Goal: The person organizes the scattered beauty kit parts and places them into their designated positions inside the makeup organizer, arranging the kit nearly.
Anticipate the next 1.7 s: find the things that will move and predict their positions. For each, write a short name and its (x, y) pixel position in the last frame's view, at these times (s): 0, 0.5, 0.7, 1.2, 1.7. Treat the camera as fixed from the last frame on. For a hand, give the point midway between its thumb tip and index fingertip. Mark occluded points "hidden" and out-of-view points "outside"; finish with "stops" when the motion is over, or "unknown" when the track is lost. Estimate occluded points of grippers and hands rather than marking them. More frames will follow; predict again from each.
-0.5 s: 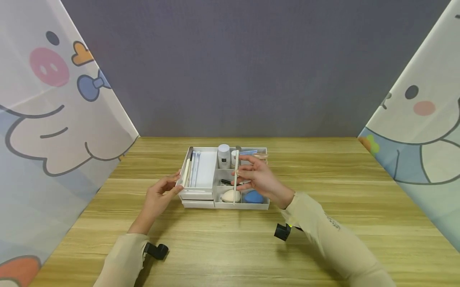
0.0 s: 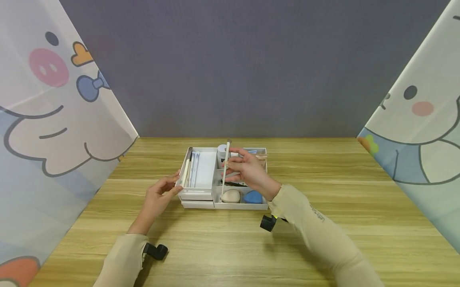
slim white makeup brush: (225, 169) (218, 157) (215, 156) (207, 160) (206, 163)
right hand: (224, 156) (217, 148) (214, 147) (205, 151) (202, 155)

